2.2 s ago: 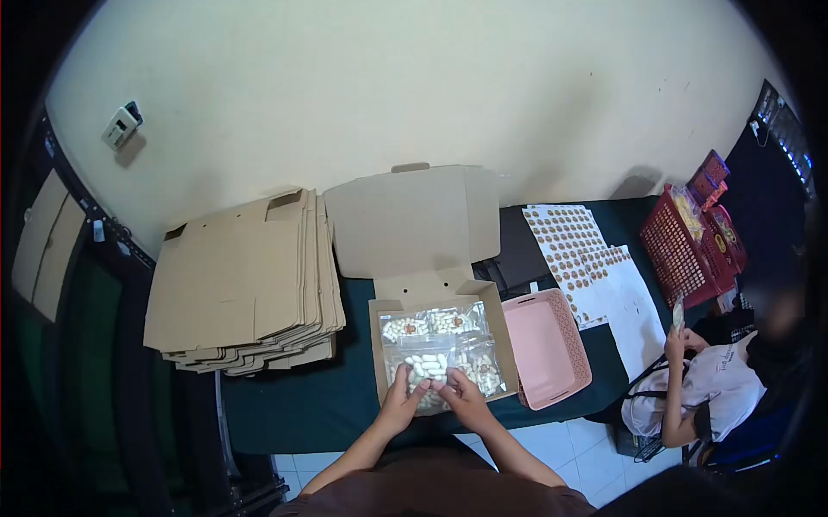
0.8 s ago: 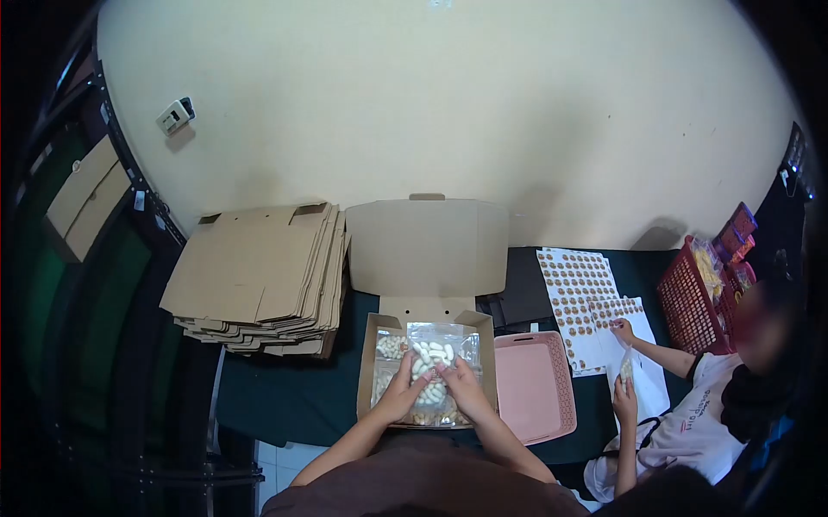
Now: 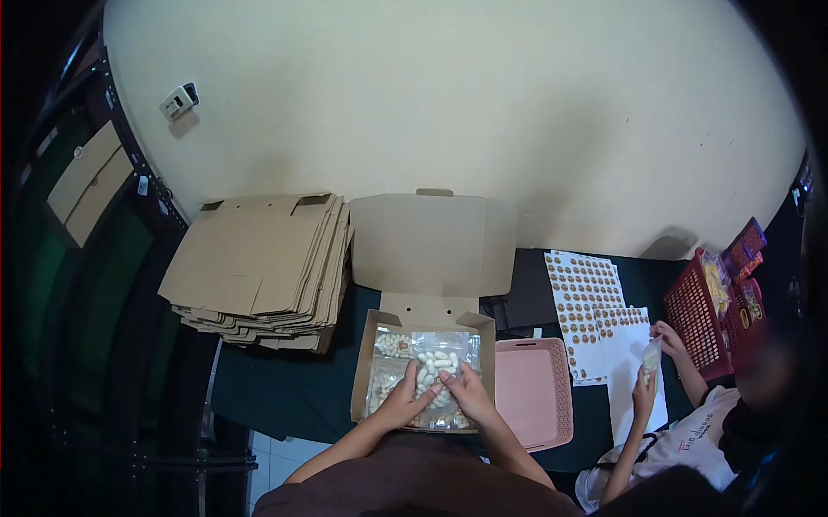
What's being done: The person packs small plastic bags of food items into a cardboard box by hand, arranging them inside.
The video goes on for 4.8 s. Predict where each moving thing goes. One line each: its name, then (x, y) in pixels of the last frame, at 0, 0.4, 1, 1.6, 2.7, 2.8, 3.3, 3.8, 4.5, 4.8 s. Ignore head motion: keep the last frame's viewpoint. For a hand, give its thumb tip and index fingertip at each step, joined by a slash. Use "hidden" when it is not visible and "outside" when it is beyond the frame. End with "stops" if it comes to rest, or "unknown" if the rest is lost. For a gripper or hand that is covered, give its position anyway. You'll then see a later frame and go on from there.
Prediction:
left hand: (440, 391)/(425, 359) (440, 406)/(433, 379) (423, 363)/(432, 355) (436, 377)/(438, 357) (450, 403)/(441, 345) (443, 393)/(434, 340) (434, 385)/(434, 367) (422, 369)/(423, 358) (446, 396)/(442, 368) (449, 398)/(443, 370)
right hand: (445, 372)/(441, 363) (466, 369)/(463, 361) (470, 376)/(459, 374) (442, 369)/(451, 358) (452, 357)/(455, 350) (449, 357)/(451, 347) (442, 381)/(437, 374) (442, 377)/(434, 375) (453, 376)/(448, 366) (447, 384)/(450, 365)

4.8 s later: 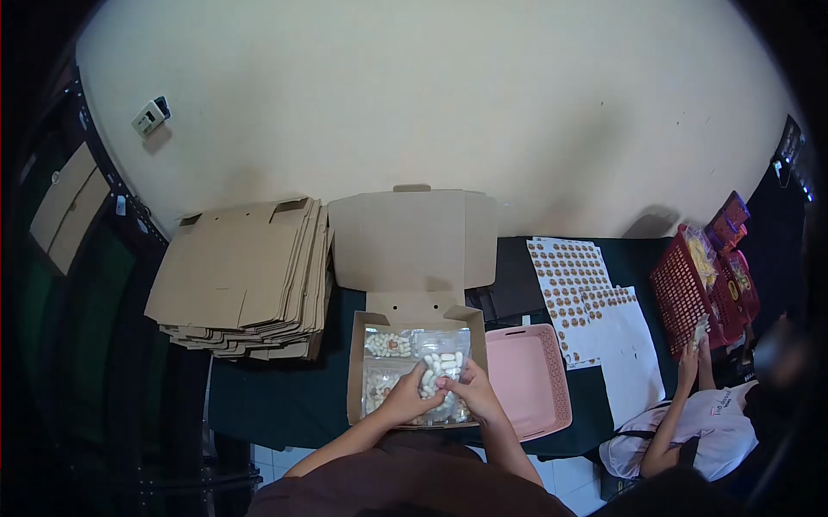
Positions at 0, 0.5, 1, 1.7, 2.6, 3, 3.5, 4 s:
clear zip bag of white snacks: (442, 371) (437, 382) (429, 397) (437, 373) (428, 371) (433, 394) (453, 382) (448, 393)
left hand: (445, 393)/(436, 366) (435, 376)/(432, 364) (416, 366)/(421, 365) (435, 377)/(435, 363) (402, 352)/(414, 358) (409, 356)/(420, 348) (418, 424)/(421, 389) (420, 424)/(421, 388)
right hand: (441, 380)/(442, 361) (449, 373)/(444, 368) (455, 375)/(441, 377) (439, 375)/(444, 358) (464, 351)/(445, 353) (442, 383)/(423, 390) (466, 386)/(465, 386) (457, 401)/(465, 379)

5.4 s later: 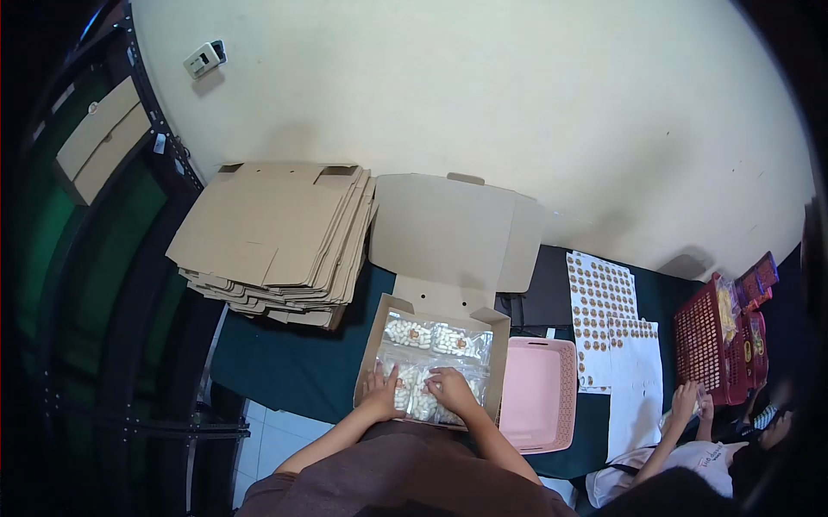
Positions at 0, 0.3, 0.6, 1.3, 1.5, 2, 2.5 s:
left hand: (406, 416)/(392, 364) (427, 409)/(421, 366) (424, 402)/(423, 368) (417, 362)/(414, 339) (431, 376)/(429, 350) (420, 355)/(416, 329) (412, 354)/(411, 334)
right hand: (427, 385)/(429, 383) (435, 380)/(443, 362) (439, 381)/(445, 363) (445, 366)/(454, 346) (445, 367)/(451, 347) (450, 359)/(458, 342) (451, 362)/(462, 339)

